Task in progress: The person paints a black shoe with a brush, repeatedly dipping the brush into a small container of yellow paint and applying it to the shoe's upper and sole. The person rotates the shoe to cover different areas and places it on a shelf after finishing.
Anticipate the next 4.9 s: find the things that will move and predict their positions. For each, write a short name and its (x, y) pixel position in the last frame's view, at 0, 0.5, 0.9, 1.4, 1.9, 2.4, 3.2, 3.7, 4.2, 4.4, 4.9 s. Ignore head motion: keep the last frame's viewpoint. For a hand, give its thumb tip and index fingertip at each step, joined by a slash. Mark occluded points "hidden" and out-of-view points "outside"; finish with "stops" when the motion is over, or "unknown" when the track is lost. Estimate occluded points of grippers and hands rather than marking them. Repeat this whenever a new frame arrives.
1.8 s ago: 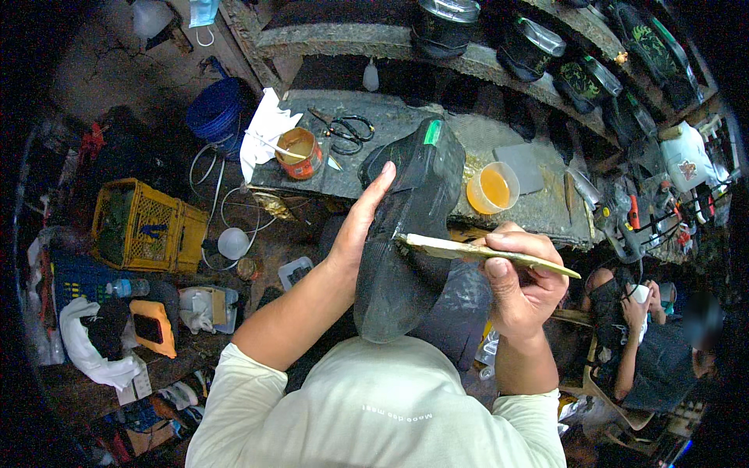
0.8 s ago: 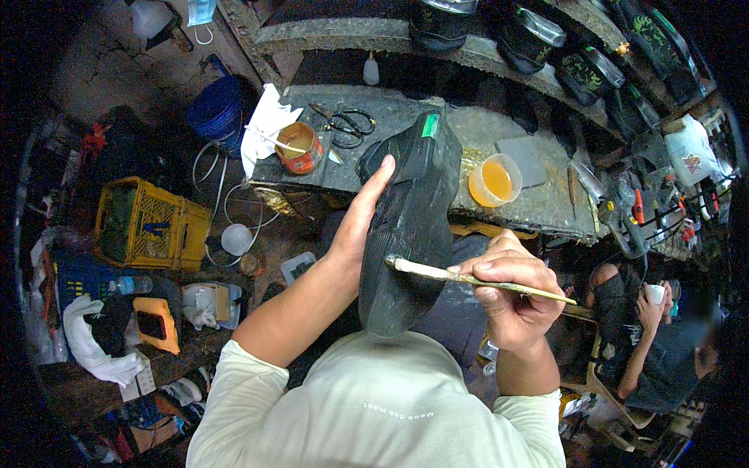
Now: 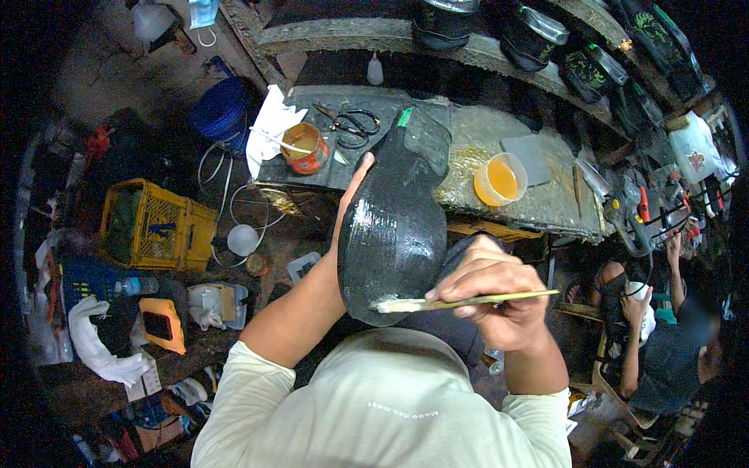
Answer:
black shoe with green markings: (396, 216) (387, 215) (363, 210) (354, 207) (333, 214) (324, 225) (466, 14) outside outside outside outside
paintbrush with yellow-green handle: (466, 301) (471, 236) (432, 331) (514, 219) (503, 207) (458, 203) (496, 188) (497, 146) (568, 255) (579, 266) (564, 260)
left hand: (375, 155)/(424, 170) (365, 160)/(411, 169) (344, 163)/(392, 170) (325, 166)/(388, 171) (315, 178)/(378, 181) (323, 194)/(381, 226) (421, 51)/(426, 5) (469, 47)/outside outside outside outside
right hand: (452, 302)/(449, 288) (458, 247)/(445, 235) (430, 313)/(411, 298) (519, 224)/(521, 193) (512, 191)/(499, 182) (438, 217)/(439, 179) (458, 158)/(485, 134) (459, 110)/(493, 65) (564, 217)/(588, 194) (576, 232)/(597, 211) (572, 234)/(574, 217)

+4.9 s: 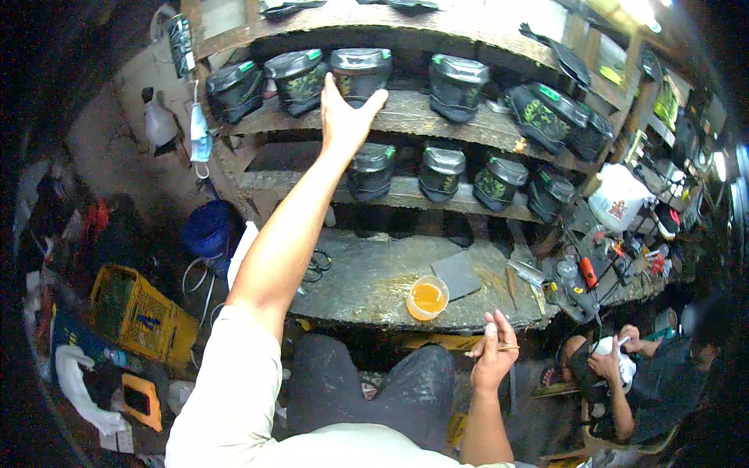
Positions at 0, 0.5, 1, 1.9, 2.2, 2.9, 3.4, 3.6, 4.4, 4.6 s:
black shoe with green markings: (360, 73) (359, 91) (359, 91) (359, 91) hidden hidden hidden hidden hidden hidden
black shoe with green markings: (296, 80) (297, 75) (287, 261) (282, 364) (294, 354) (296, 358) (306, 361) (307, 355) (313, 322) (319, 317)
paintbrush with yellow-green handle: (491, 350) (491, 335) (471, 297) (435, 300) (477, 299) (464, 288) (458, 300) (459, 298) (447, 302) (399, 330)
left hand: (382, 96)/(325, 76) (322, 74)/(272, 68) (263, 312)/(259, 285) (252, 348)/(317, 335) (264, 325)/(311, 319) (262, 372)/(311, 325) (288, 383)/(325, 329) (296, 393)/(313, 320) (336, 373)/(277, 296) (338, 373)/(276, 305)
right hand: (493, 327)/(496, 312) (520, 325)/(491, 324) (475, 304)/(481, 279) (437, 303)/(439, 279) (466, 297)/(468, 287) (456, 289)/(459, 284) (459, 296)/(461, 291) (457, 298)/(459, 294) (455, 302)/(448, 292) (407, 331)/(405, 314)

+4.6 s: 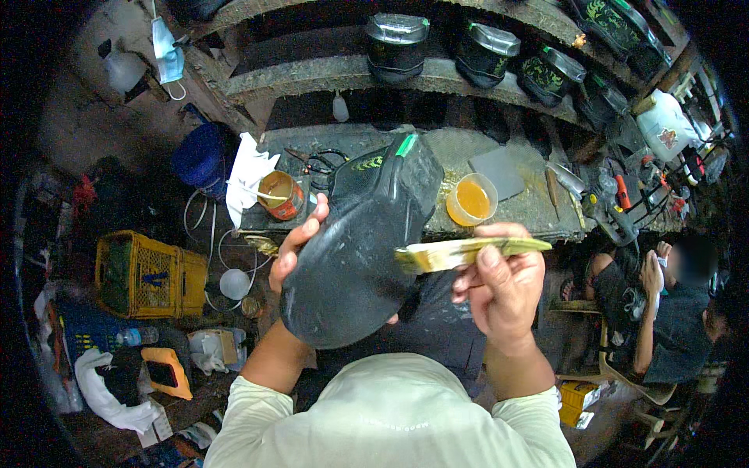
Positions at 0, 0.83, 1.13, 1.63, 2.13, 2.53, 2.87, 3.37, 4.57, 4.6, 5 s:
black shoe with green markings: (360, 243) (372, 234) (370, 234) (371, 238) (371, 239) (372, 236) (370, 235) (366, 230) (310, 205) (311, 205) (316, 215)
paintbrush with yellow-green handle: (472, 252) (468, 269) (463, 286) (471, 281) (471, 288) (469, 295) (465, 306) (455, 319) (488, 345) (489, 345) (513, 317)
left hand: (387, 313)/(295, 235) (351, 297)/(321, 297) (363, 292)/(327, 299) (363, 295)/(329, 300) (354, 295)/(340, 297) (366, 289)/(346, 287) (375, 284)/(347, 276) (377, 281)/(349, 259) (353, 266)/(380, 253) stops
right hand: (486, 254)/(475, 228) (454, 279)/(469, 251) (445, 296)/(464, 271) (456, 292)/(474, 265) (456, 300)/(475, 273) (448, 307)/(475, 283) (442, 317)/(470, 296) (430, 328)/(456, 314) (481, 352)/(480, 331) (481, 352)/(481, 330) (514, 347)/(508, 304)

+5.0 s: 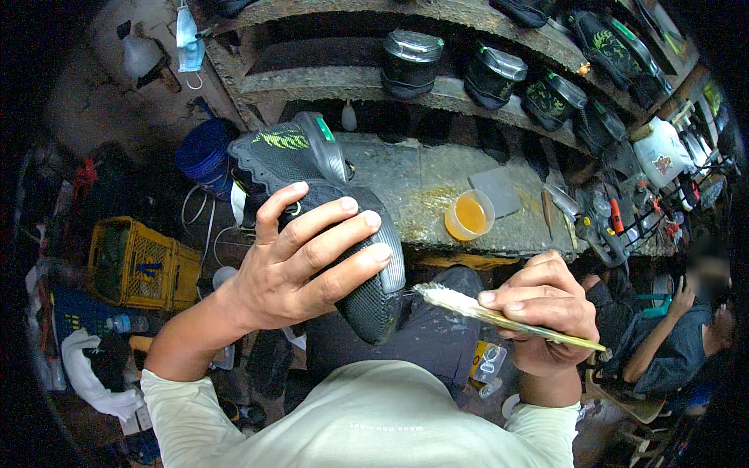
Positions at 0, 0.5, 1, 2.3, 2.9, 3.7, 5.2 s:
black shoe with green markings: (328, 216) (332, 228) (346, 234) (339, 250) (370, 239) (366, 232) (369, 232)
paintbrush with yellow-green handle: (506, 319) (496, 335) (476, 299) (499, 215) (524, 251) (530, 298) (533, 310)
left hand: (352, 268)/(381, 255) (356, 283)/(390, 249) (366, 307)/(398, 246) (349, 299)/(353, 203) (363, 292)/(407, 227) (374, 278)/(420, 251) (380, 280)/(421, 258)
right hand: (506, 347)/(502, 308) (481, 342)/(485, 321) (483, 315)/(490, 290) (491, 215)/(493, 209) (533, 254)/(525, 235) (505, 307)/(521, 287) (500, 323)/(517, 301)

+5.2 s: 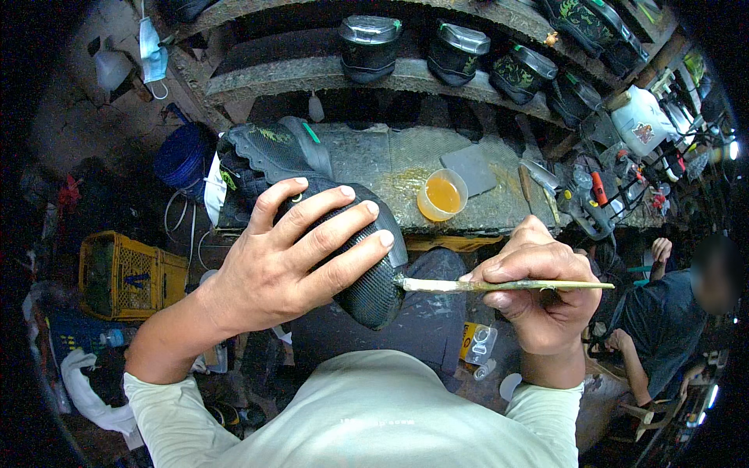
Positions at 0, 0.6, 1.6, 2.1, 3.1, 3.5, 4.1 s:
black shoe with green markings: (325, 216) (338, 242) (336, 248) (346, 272) (357, 293) (357, 295) (359, 289)
paintbrush with yellow-green handle: (503, 285) (512, 274) (514, 260) (513, 276) (521, 289) (517, 310) (508, 271)
left hand: (343, 265)/(380, 239) (340, 309)/(389, 225) (334, 318)/(386, 227) (347, 326)/(386, 226) (351, 348)/(379, 235) (350, 351)/(379, 234) (360, 351)/(379, 228)
right hand: (469, 302)/(482, 276) (529, 288)/(531, 251) (494, 274)/(501, 247) (495, 297)/(510, 265) (492, 322)/(494, 285) (502, 346)/(481, 307) (485, 294)/(499, 262)

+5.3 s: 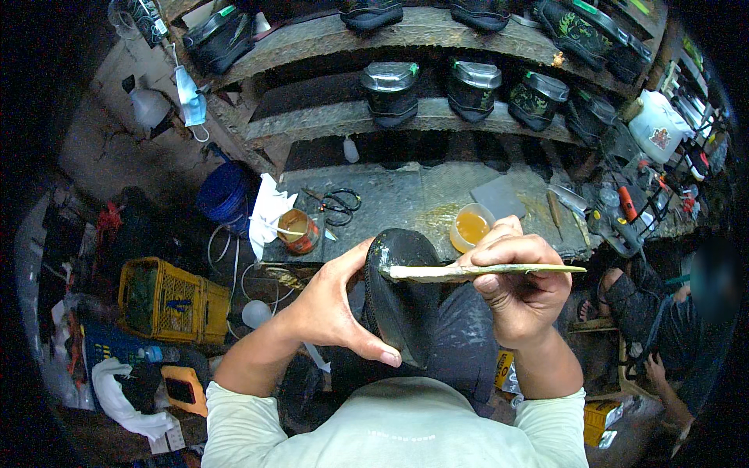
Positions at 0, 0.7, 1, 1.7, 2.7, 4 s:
black shoe with green markings: (400, 295) (403, 294) (403, 293) (395, 291) (387, 284) (361, 296)
paintbrush with yellow-green handle: (482, 271) (476, 289) (478, 301) (481, 324) (469, 313) (466, 281)
left hand: (395, 362)/(405, 250) (390, 365)/(406, 250) (387, 367)/(401, 245) (369, 353)/(390, 236) (358, 340)/(389, 231) (370, 362)/(341, 243)
right hand: (458, 284)/(472, 260) (459, 298)/(469, 277) (464, 309)/(476, 292) (465, 338)/(479, 317) (460, 324)/(465, 303) (454, 283)/(461, 264)

